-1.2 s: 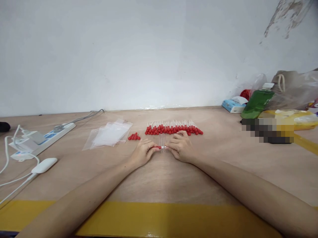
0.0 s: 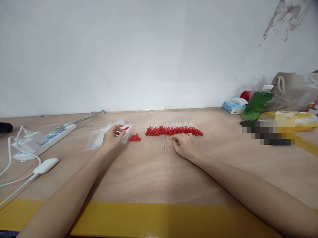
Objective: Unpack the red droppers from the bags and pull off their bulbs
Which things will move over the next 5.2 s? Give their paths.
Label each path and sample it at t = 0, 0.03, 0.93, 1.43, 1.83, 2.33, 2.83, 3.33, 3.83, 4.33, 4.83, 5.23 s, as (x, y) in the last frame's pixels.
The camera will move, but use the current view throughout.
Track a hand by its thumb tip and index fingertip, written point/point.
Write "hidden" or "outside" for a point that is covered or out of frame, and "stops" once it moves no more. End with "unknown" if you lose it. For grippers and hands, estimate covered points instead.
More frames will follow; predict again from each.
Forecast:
clear glass dropper tube: (171, 138) (171, 139) (167, 144) (167, 144) hidden hidden hidden hidden hidden hidden hidden hidden
red dropper bulb: hidden hidden hidden (147, 127) (152, 140) (158, 147) (158, 149) (131, 130) (128, 138) stops
clear glass dropper tube: hidden hidden hidden (152, 122) (163, 139) (169, 147) (169, 150) (175, 136) (178, 140) (168, 144) (170, 145) hidden
left hand: (125, 130)/(124, 126) (127, 131)/(124, 127) (147, 130)/(146, 128) (149, 126)/(149, 124) (150, 142)/(151, 138) (158, 150)/(160, 145) (157, 149)/(157, 152) (131, 133)/(133, 131) (127, 134)/(127, 135) (154, 134)/(155, 131) (158, 127)/(160, 127) (153, 136)/(155, 133)
right hand: (174, 140)/(172, 141) (174, 140)/(171, 141) (166, 144)/(168, 141) (170, 141)/(166, 138) (172, 137)/(174, 125) (167, 147)/(166, 148) (167, 149)/(167, 150) (178, 138)/(174, 137) (179, 140)/(176, 140) (169, 142)/(168, 143) (171, 139)/(169, 142) (171, 140)/(174, 125)

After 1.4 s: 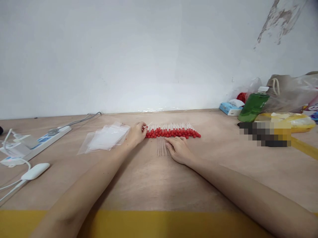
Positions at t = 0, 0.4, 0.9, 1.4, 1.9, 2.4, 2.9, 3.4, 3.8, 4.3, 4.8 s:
red dropper bulb: (144, 129) (149, 143) (155, 150) (155, 152) (127, 133) (124, 140) stops
clear glass dropper tube: (150, 124) (160, 141) (166, 150) (166, 153) (173, 139) (175, 142) (165, 147) (167, 147) hidden hidden hidden
red dropper bulb: hidden hidden hidden hidden hidden hidden hidden (153, 131) (151, 134) (156, 148) (158, 151)
clear glass dropper tube: hidden hidden hidden hidden hidden hidden hidden hidden (160, 128) (167, 149) (167, 152)
left hand: (146, 128)/(146, 126) (147, 145)/(147, 141) (155, 153)/(157, 148) (154, 152)/(154, 155) (127, 135)/(130, 134) (124, 137)/(124, 137) (151, 136)/(153, 134) (155, 130)/(157, 129) (150, 138)/(152, 135) (156, 152)/(159, 146) (155, 150)/(153, 156)
right hand: (167, 144)/(164, 140) (169, 140)/(172, 127) (164, 150)/(163, 150) (164, 152)/(164, 153) (176, 141)/(172, 139) (176, 142)/(173, 143) (166, 144)/(165, 146) (169, 141)/(167, 144) (168, 143)/(171, 127) (166, 150)/(164, 148) (165, 151)/(167, 153)

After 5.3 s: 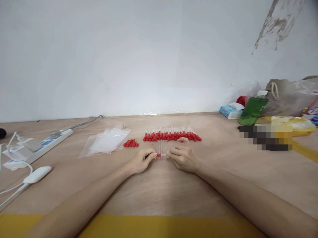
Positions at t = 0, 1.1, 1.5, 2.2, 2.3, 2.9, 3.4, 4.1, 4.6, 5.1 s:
red dropper bulb: (158, 155) (123, 137) (125, 144) hidden hidden hidden hidden hidden hidden hidden
clear glass dropper tube: (167, 155) (169, 148) (168, 150) (170, 151) (170, 151) hidden hidden hidden hidden hidden
red dropper bulb: hidden hidden hidden (149, 134) (148, 134) (154, 147) (157, 153) (155, 153) (117, 130) (122, 143)
clear glass dropper tube: hidden hidden hidden hidden hidden (165, 146) (168, 153) (167, 153) (173, 143) (170, 150)
left hand: (156, 154)/(154, 161) (125, 138)/(123, 136) (123, 136)/(124, 136) (154, 132)/(151, 135) (152, 131)/(150, 134) (151, 147)/(152, 147) (159, 154)/(159, 155) (153, 153)/(154, 156) (117, 134)/(120, 129) (123, 139)/(122, 140)
right hand: (168, 155)/(170, 157) (169, 148)/(169, 149) (169, 149)/(168, 149) (172, 146)/(168, 146) (172, 146)/(168, 146) (169, 151)/(166, 143) (169, 153)/(167, 153) (174, 152)/(172, 152) (178, 145)/(176, 146) (169, 154)/(170, 149)

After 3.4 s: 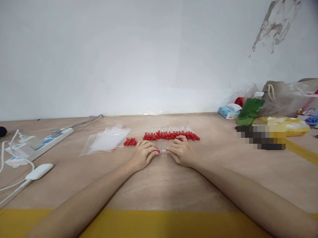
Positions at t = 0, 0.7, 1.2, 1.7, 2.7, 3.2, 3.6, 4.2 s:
red dropper bulb: (157, 151) (155, 151) (118, 129) (122, 142) hidden hidden hidden hidden
clear glass dropper tube: (167, 151) (166, 151) (172, 142) (169, 149) (170, 149) (170, 149) hidden hidden
red dropper bulb: hidden hidden hidden hidden hidden (144, 131) (157, 147) (160, 151)
clear glass dropper tube: hidden hidden hidden hidden hidden (150, 122) (168, 146) (170, 152)
left hand: (158, 152)/(158, 153) (153, 151)/(154, 154) (117, 133)/(120, 128) (123, 138)/(122, 139) (147, 133)/(145, 129) (144, 133)/(144, 129) (156, 150)/(160, 148) (159, 151)/(159, 154)
right hand: (168, 152)/(167, 152) (173, 150)/(171, 150) (177, 144)/(175, 145) (168, 152)/(169, 148) (176, 144)/(173, 140) (175, 143)/(170, 137) (170, 148)/(167, 141) (169, 152)/(168, 152)

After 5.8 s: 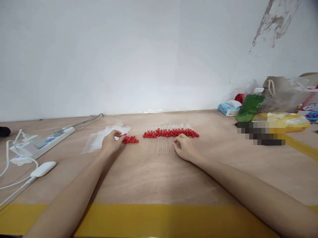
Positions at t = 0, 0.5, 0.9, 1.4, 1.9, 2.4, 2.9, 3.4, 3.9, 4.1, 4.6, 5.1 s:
red dropper bulb: hidden hidden hidden (142, 134) (138, 131) (153, 144) (161, 148) (166, 136) (159, 152) (159, 152) (140, 139) (125, 136)
clear glass dropper tube: hidden hidden hidden hidden (143, 124) (162, 135) (172, 147) (176, 139) (170, 152) (170, 152) (178, 138) (175, 141)
left hand: (125, 136)/(121, 134) (122, 133)/(122, 133) (143, 134)/(143, 134) (144, 137)/(146, 134) (138, 134)/(139, 130) (151, 147)/(153, 142) (158, 152)/(161, 145) (155, 147)/(155, 141) (159, 152)/(159, 153) (158, 152)/(158, 155) (140, 139)/(142, 138) (128, 136)/(126, 134)
right hand: (175, 143)/(174, 145) (176, 139)/(173, 139) (177, 139)/(173, 140) (175, 141)/(170, 138) (172, 144)/(169, 138) (173, 141)/(169, 136) (170, 147)/(167, 146) (175, 141)/(171, 139) (169, 150)/(166, 150) (170, 151)/(167, 152) (182, 141)/(176, 138) (177, 143)/(174, 144)

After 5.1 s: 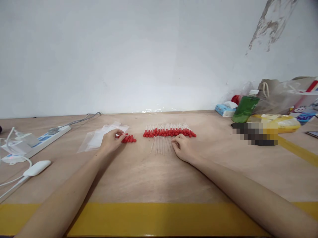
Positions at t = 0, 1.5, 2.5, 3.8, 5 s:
red dropper bulb: hidden (147, 131) (159, 152) (150, 141) hidden
clear glass dropper tube: hidden (155, 126) (168, 152) (170, 144) (170, 145)
left hand: (125, 135)/(124, 134) (147, 132)/(149, 128) (156, 152)/(157, 154) (150, 142)/(150, 146) (144, 136)/(145, 132)
right hand: (174, 143)/(171, 144) (174, 140)/(171, 133) (171, 153)/(166, 152) (170, 145)/(170, 142) (171, 144)/(170, 141)

